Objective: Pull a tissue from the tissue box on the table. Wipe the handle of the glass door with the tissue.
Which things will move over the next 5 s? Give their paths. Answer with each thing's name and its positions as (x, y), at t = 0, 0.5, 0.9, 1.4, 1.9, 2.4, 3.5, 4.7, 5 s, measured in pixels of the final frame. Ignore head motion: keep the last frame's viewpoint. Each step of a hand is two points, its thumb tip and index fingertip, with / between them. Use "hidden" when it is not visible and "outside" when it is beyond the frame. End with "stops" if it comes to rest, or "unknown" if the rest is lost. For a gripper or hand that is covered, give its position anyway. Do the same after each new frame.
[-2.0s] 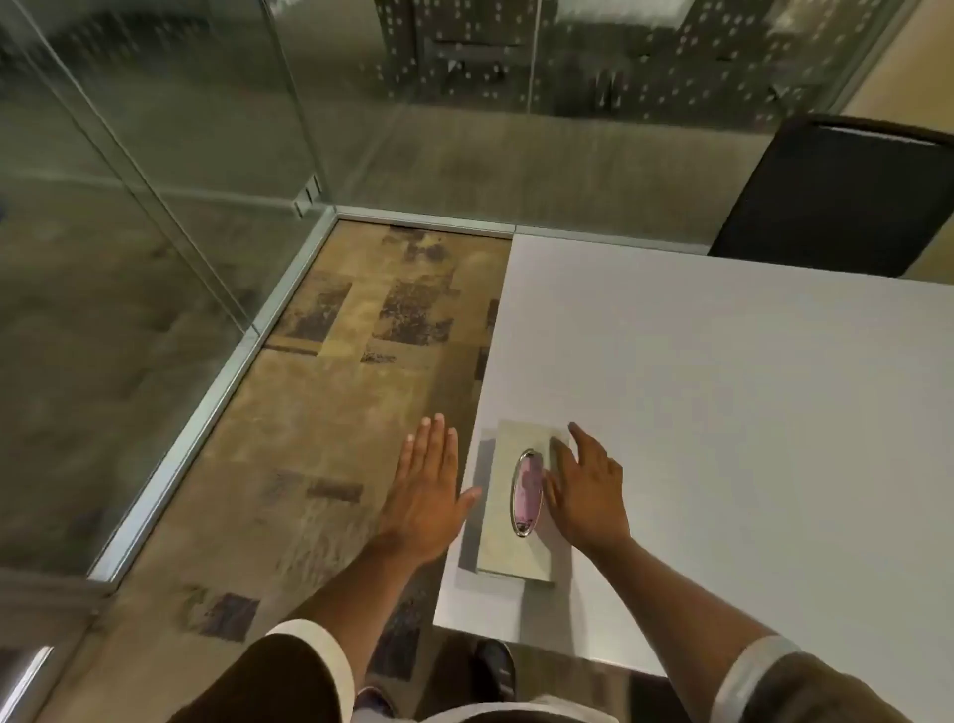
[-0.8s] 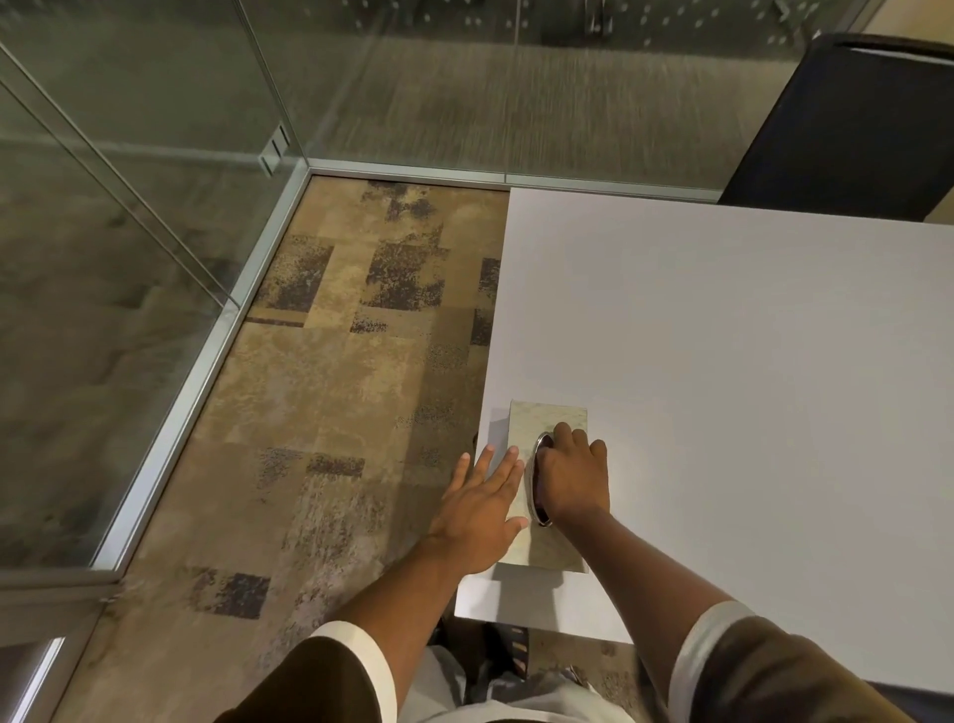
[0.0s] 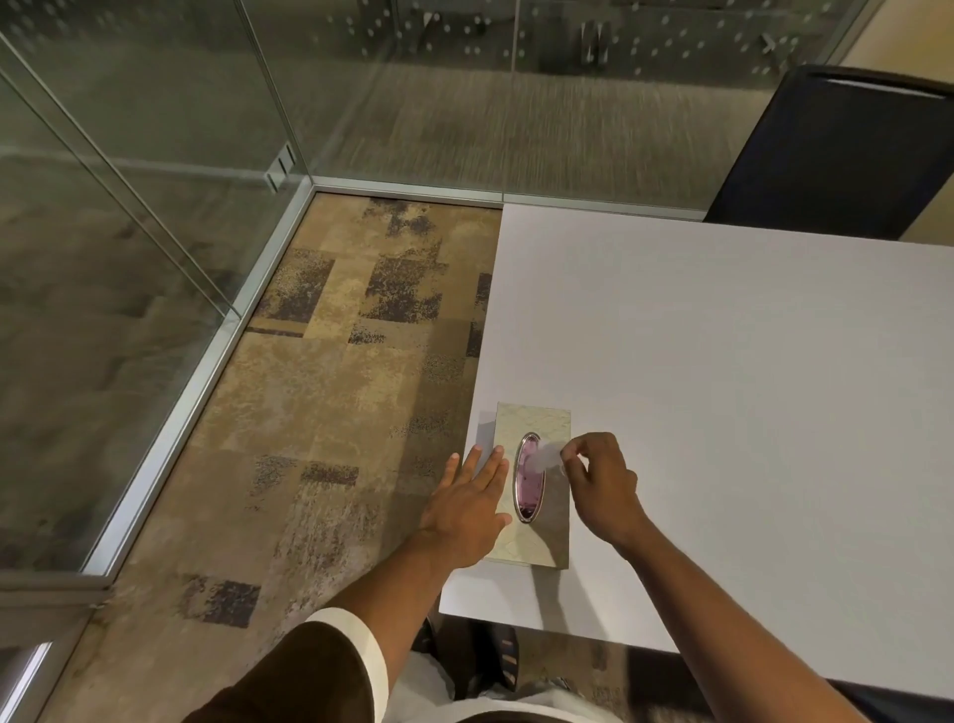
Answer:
white paper tissue: (546, 458) (544, 457) (474, 473) (221, 538) outside outside outside outside outside
left hand: (509, 509)/(503, 452) (545, 482)/(540, 449) (441, 477)/(452, 478) (197, 548)/(191, 556) outside outside unknown
right hand: (572, 453)/(566, 459) (576, 434)/(566, 442) (502, 429)/(486, 439) (255, 498)/(250, 508) outside outside outside outside outside

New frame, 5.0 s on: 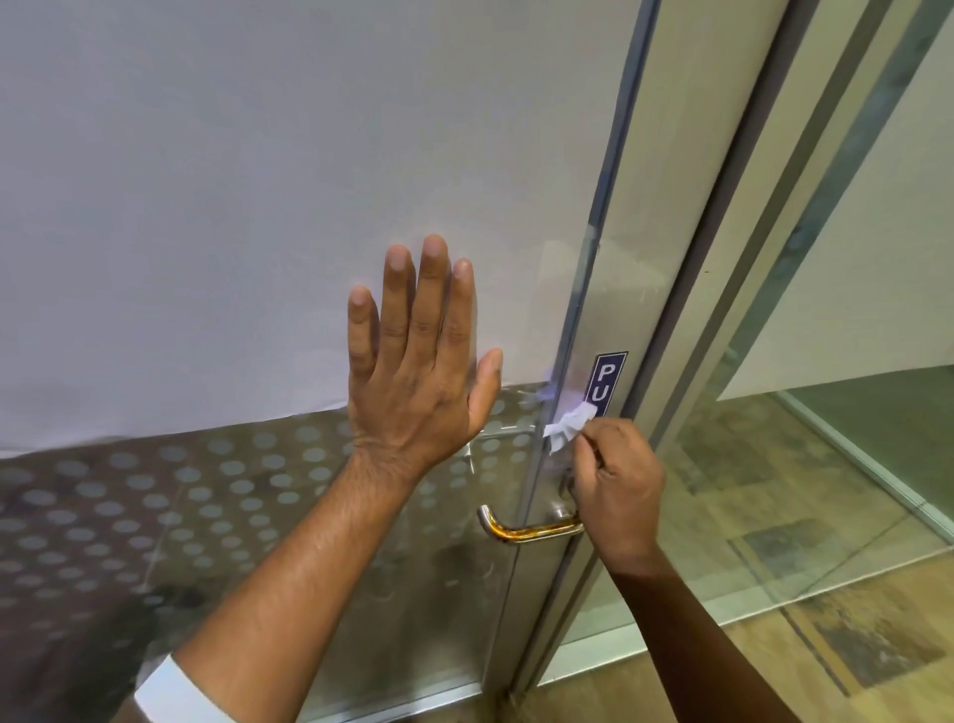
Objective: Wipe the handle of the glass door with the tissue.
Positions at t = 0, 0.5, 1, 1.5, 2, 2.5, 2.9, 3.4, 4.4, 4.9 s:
white paper tissue: (569, 426) (558, 436) (556, 436) (542, 451) (553, 451) (546, 431) (559, 374) (571, 363) (601, 411) (586, 493)
right hand: (585, 434)/(580, 433) (575, 431)/(574, 426) (573, 439)/(576, 434) (561, 451)/(566, 443) (572, 454)/(577, 457) (568, 437)/(568, 432) (582, 385)/(577, 381) (593, 364)/(591, 362) (623, 423)/(620, 416) (602, 493)/(583, 475)

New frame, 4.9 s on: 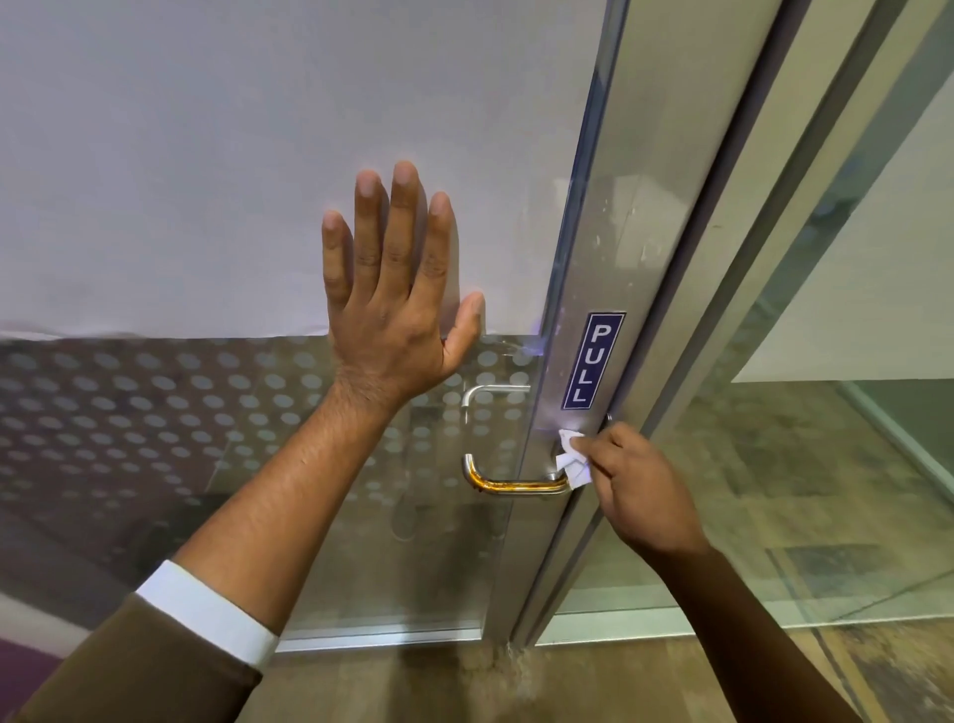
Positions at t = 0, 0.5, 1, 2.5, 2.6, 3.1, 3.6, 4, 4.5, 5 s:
white paper tissue: (574, 459) (563, 474) (569, 470) (542, 487) (526, 487) (532, 488) (514, 462) (477, 479) (480, 486) (518, 444)
left hand: (460, 278)/(410, 195) (456, 277)/(408, 195) (455, 276)/(407, 196) (456, 277)/(408, 197) (456, 278)/(408, 198) (456, 280)/(406, 198) (440, 261)/(392, 172) (431, 255)/(383, 168) stops
right hand: (590, 462)/(573, 441) (579, 484)/(551, 458) (584, 470)/(557, 453) (562, 499)/(552, 496) (541, 495)/(533, 492) (538, 495)/(543, 496) (527, 461)/(523, 458) (479, 502)/(489, 505) (505, 504)/(500, 498) (514, 443)/(515, 444)

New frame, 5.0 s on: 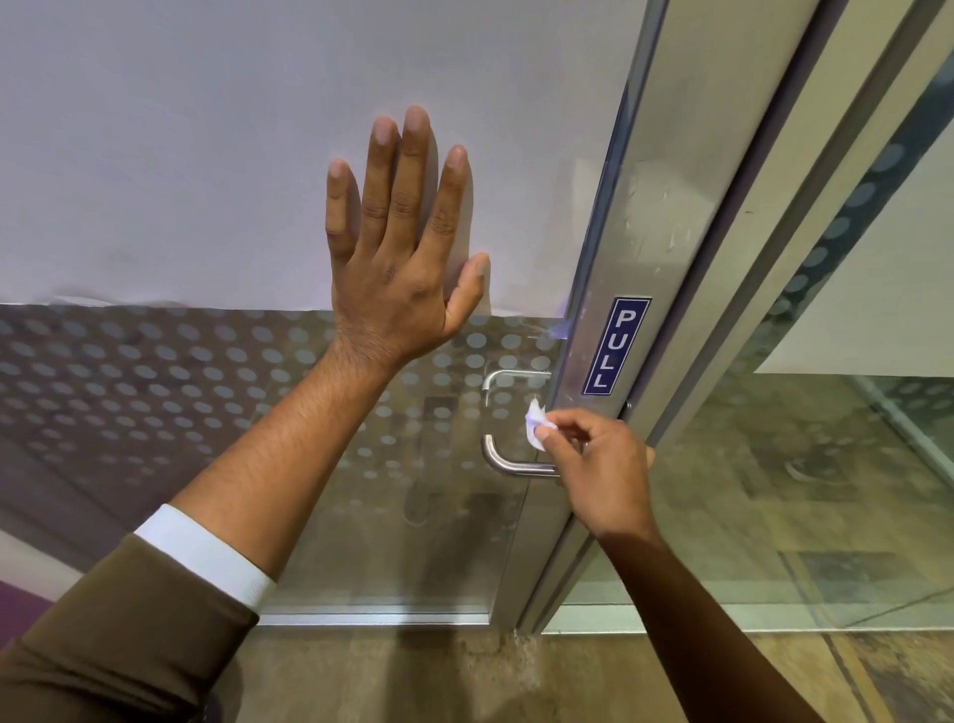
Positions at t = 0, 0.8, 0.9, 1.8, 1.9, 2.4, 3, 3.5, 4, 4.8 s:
white paper tissue: (538, 425) (527, 413) (511, 437) (481, 437) (471, 449) (482, 446) (557, 470) (581, 455) (582, 450) (571, 467)
right hand: (535, 424)/(535, 425) (520, 406)/(526, 424) (511, 426)/(515, 437) (479, 423)/(477, 436) (476, 437)/(481, 453) (497, 453)/(491, 461) (577, 478)/(557, 462) (596, 452)/(594, 440) (588, 451)/(577, 449) (586, 466)/(566, 456)

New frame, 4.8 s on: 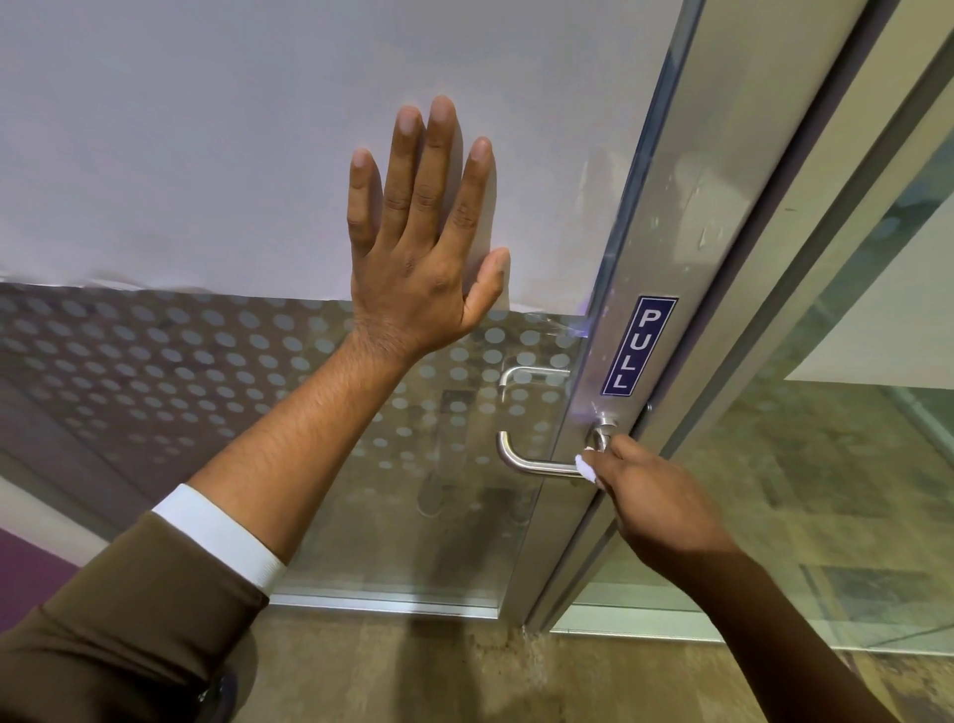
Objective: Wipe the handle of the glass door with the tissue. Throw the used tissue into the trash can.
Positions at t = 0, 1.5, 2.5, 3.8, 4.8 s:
white paper tissue: (586, 468) (499, 437) (511, 430) (608, 452) (467, 558)
left hand: (484, 230)/(446, 139) (483, 230)/(446, 141) (483, 230)/(446, 141) (489, 234)/(447, 146) (396, 563)/(354, 499)
right hand: (601, 468)/(581, 456) (498, 432)/(503, 431) (511, 419)/(511, 440) (610, 461)/(608, 452) (464, 572)/(463, 558)

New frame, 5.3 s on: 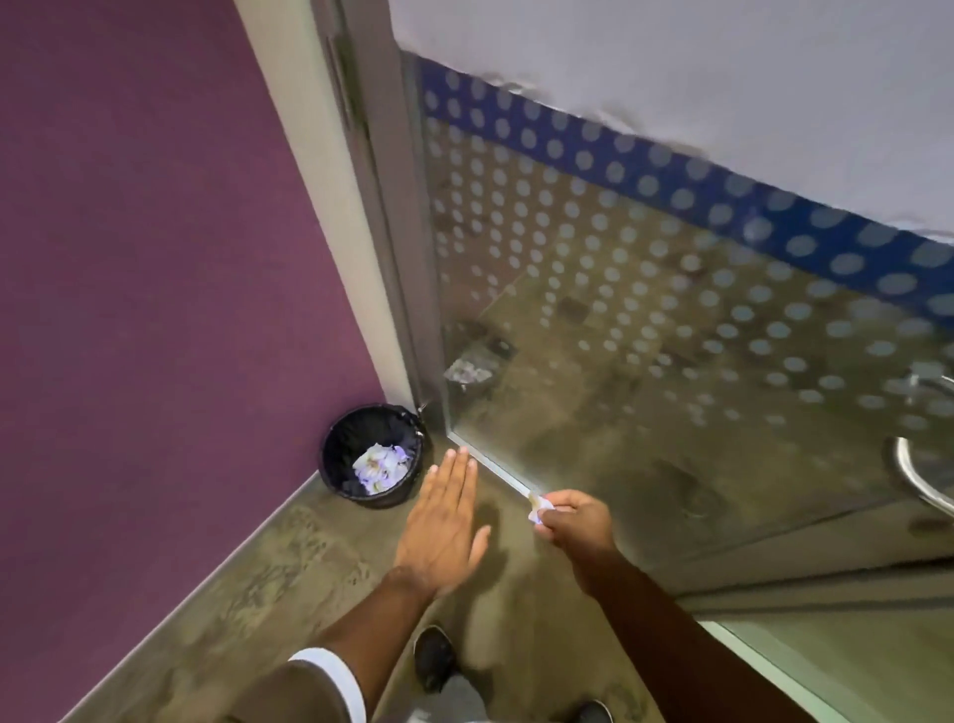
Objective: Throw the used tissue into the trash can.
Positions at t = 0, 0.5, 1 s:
white paper tissue: (540, 510) (394, 477) (368, 442)
left hand: (485, 532)/(466, 464) (357, 520)/(320, 467) (339, 486)/(300, 452)
right hand: (543, 525)/(540, 516) (387, 474)/(391, 481) (368, 442)/(372, 447)

